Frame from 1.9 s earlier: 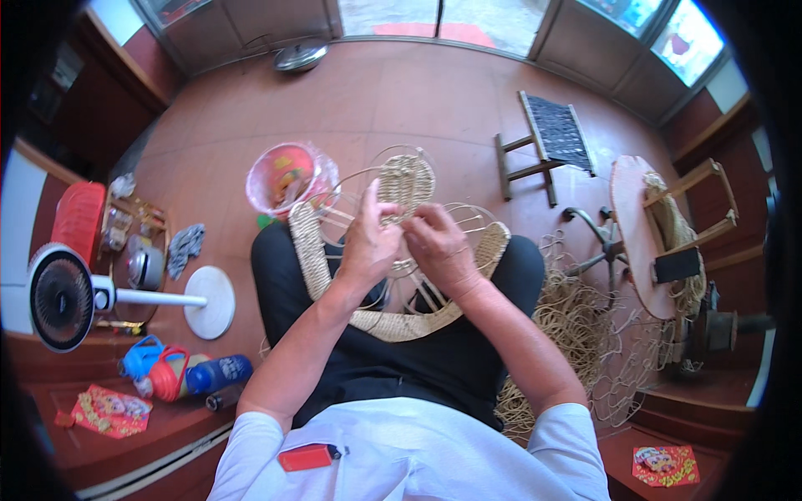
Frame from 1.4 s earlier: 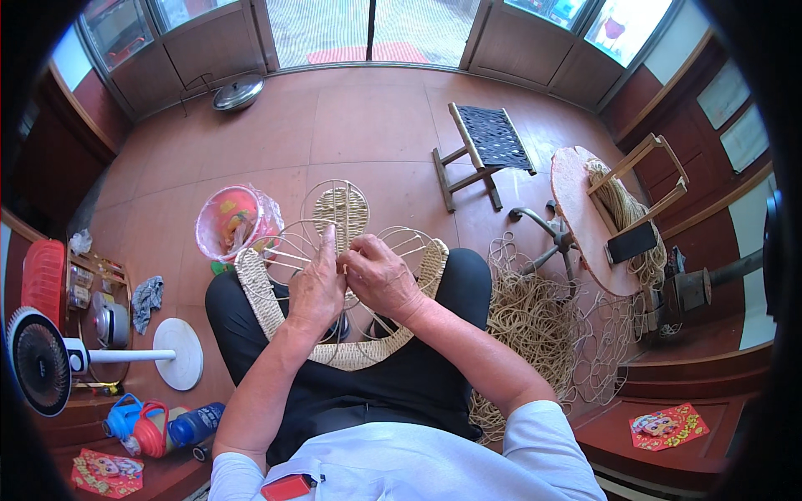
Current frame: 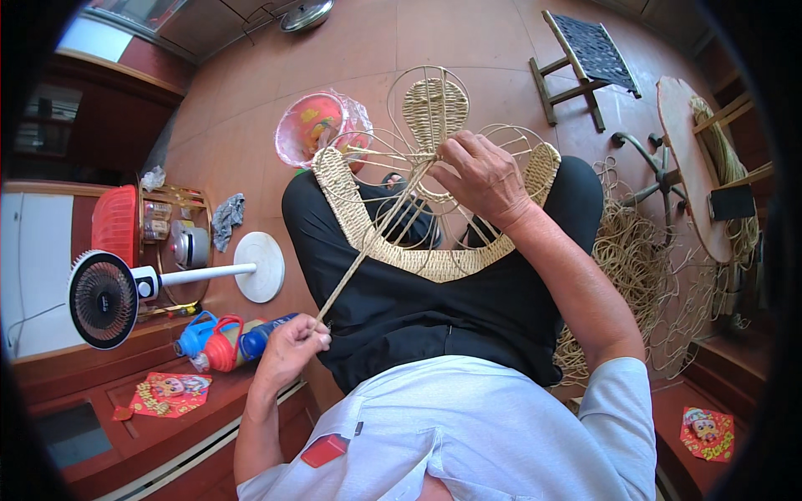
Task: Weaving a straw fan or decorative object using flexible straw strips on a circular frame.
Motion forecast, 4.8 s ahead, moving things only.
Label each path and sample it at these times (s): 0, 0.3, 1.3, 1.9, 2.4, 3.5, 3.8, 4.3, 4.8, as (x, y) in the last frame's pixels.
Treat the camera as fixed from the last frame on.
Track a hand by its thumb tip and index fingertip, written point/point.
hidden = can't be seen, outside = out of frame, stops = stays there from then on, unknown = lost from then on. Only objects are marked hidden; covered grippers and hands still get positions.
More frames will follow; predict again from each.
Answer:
long twisted straw cord: (370, 247) (372, 258) (296, 266) (340, 156) (346, 145) (362, 133) (351, 132) (372, 124) (397, 134)
left hand: (325, 333)/(323, 334) (322, 364)/(318, 363) (193, 387)/(192, 390) (370, 275)/(370, 261) (247, 235)/(241, 212) (456, 149)/(430, 101) (427, 153)/(428, 136) (427, 173)/(424, 124) (415, 175)/(421, 153)
right hand: (436, 164)/(447, 154) (434, 163)/(447, 150) (433, 156)/(446, 146) (442, 146)/(447, 142) (447, 153)/(446, 147) (463, 172)/(457, 158) (449, 167)/(446, 157) (439, 173)/(440, 162) (434, 174)/(438, 162)

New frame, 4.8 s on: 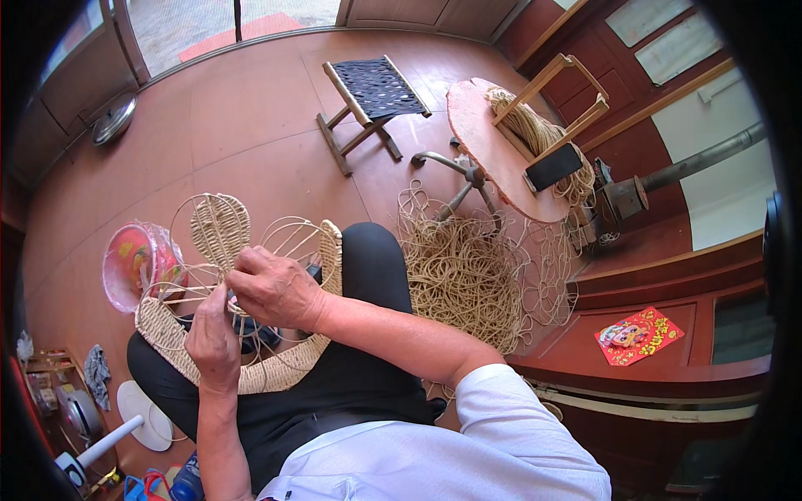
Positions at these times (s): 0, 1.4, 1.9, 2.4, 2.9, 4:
wire frame partly woven with straw: (242, 313) (239, 311) (247, 301) (263, 279) (280, 266) (274, 272)
long twisted straw cord: (194, 267) (183, 368) (215, 385) (239, 373) (286, 373) (282, 385)
green fly swatter with red handle: (143, 328) (143, 328) (143, 328) (143, 328) (169, 363) (156, 356)
left hand: (224, 299)/(221, 279) (165, 472)/(160, 470) outside (228, 389)/(233, 391) (216, 371)/(212, 367) (199, 372)/(195, 372)
right hand: (239, 292)/(238, 281) (231, 287)/(229, 283) (243, 269)/(242, 262) (274, 248)/(274, 240) (308, 238)/(305, 224) (302, 244)/(299, 233)

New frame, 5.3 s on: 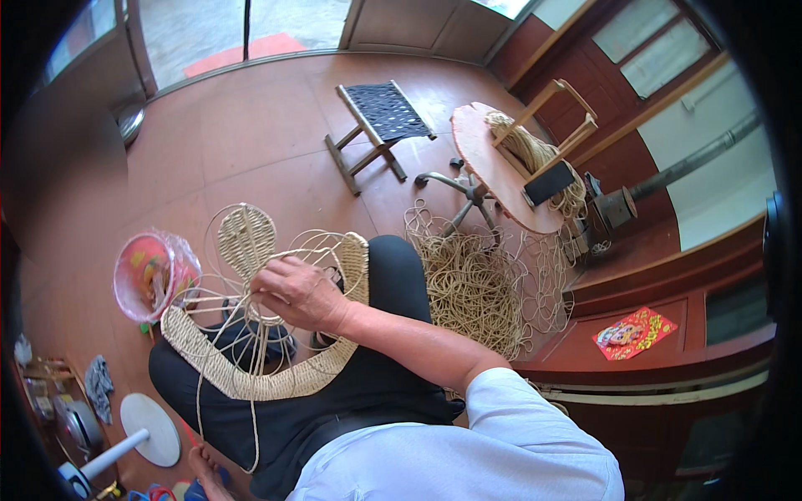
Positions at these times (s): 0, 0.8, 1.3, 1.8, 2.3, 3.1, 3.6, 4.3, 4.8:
long twisted straw cord: (253, 407) (247, 408) (245, 413) (249, 419) (254, 414) (257, 425) (196, 396) (186, 386) (195, 389)
green fly swatter with red handle: (188, 428) hidden outside (176, 6) (112, 353) (127, 360) stops
left hand: (191, 440)/(201, 445) (41, 287)/(73, 294) (466, 43)/(486, 57) (131, 182)/(165, 191) (135, 410)/(140, 413) (156, 411)/(153, 403) (270, 379)/(256, 365) (243, 361)/(229, 341) (261, 292)/(248, 269)
right hand: (259, 297)/(261, 288) (248, 298)/(250, 288) (248, 295)/(247, 282) (244, 300)/(246, 286) (254, 296)/(254, 286) (269, 287)/(267, 279) (263, 289)/(263, 282) (266, 287)/(261, 278) (276, 288)/(262, 278)

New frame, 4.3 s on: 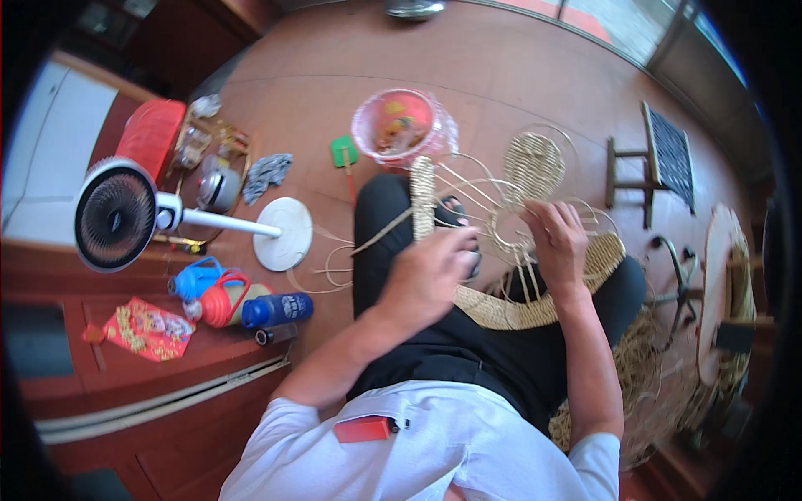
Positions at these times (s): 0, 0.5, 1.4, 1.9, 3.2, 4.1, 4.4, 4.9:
long twisted straw cord: (388, 228) (385, 237) (392, 230) (391, 214) (386, 233) (398, 226) (401, 222) (400, 243)
left hand: (463, 252)/(465, 227) (520, 215)/(516, 190) (513, 232)/(510, 217) (439, 304)/(443, 302) (401, 325)/(404, 315) (515, 212)/(510, 189) (528, 220)/(514, 193) (507, 239)/(504, 225)
right hand: (528, 215)/(530, 205) (534, 223)/(530, 206) (538, 223)/(535, 210) (534, 220)/(535, 210) (528, 205)/(533, 202) (538, 222)/(530, 206) (540, 229)/(530, 209) (548, 221)/(533, 203)

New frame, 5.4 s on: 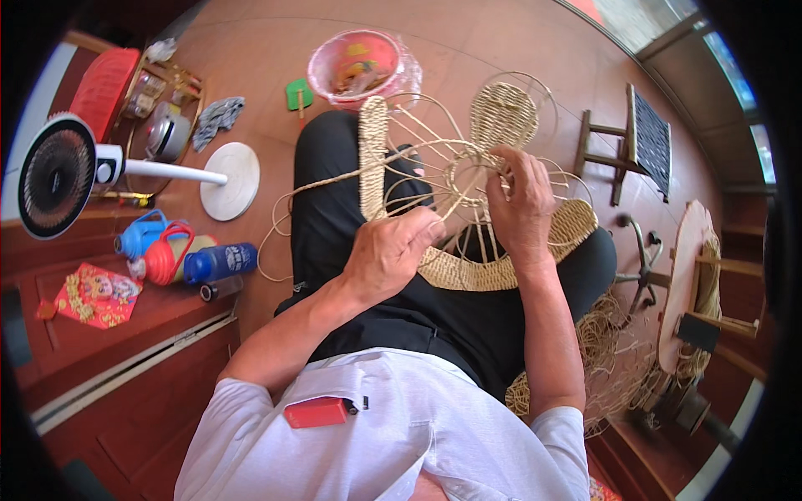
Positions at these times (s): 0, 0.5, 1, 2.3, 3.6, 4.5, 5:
long twisted straw cord: (332, 179) (454, 233) (502, 234) (363, 225) (345, 142) (475, 129) (455, 119)
left hand: (439, 226)/(438, 230) (440, 283)/(440, 282) (505, 316)/(505, 309) (241, 234)/(239, 217) (470, 148)/(467, 139) (517, 71)/(507, 68) (510, 68)/(502, 70)
right hand: (501, 175)/(497, 152) (491, 177)/(502, 149) (492, 174)/(494, 154) (487, 166)/(493, 162) (484, 171)/(492, 166) (483, 172)/(498, 168) (526, 80)/(527, 74)

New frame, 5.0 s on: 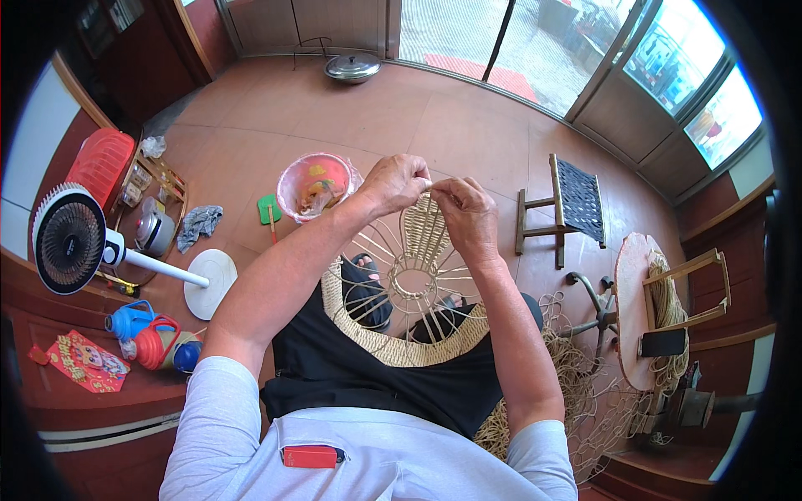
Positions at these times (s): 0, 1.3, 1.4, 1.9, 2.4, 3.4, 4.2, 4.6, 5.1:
long twisted straw cord: (388, 232) (395, 211) (393, 194) (266, 102) (214, 137) (304, 281) (249, 308) (369, 185) (263, 151)
left hand: (428, 181)/(423, 183) (436, 156)/(424, 177) (431, 134)/(420, 160) (100, 48)/(108, 46) unknown

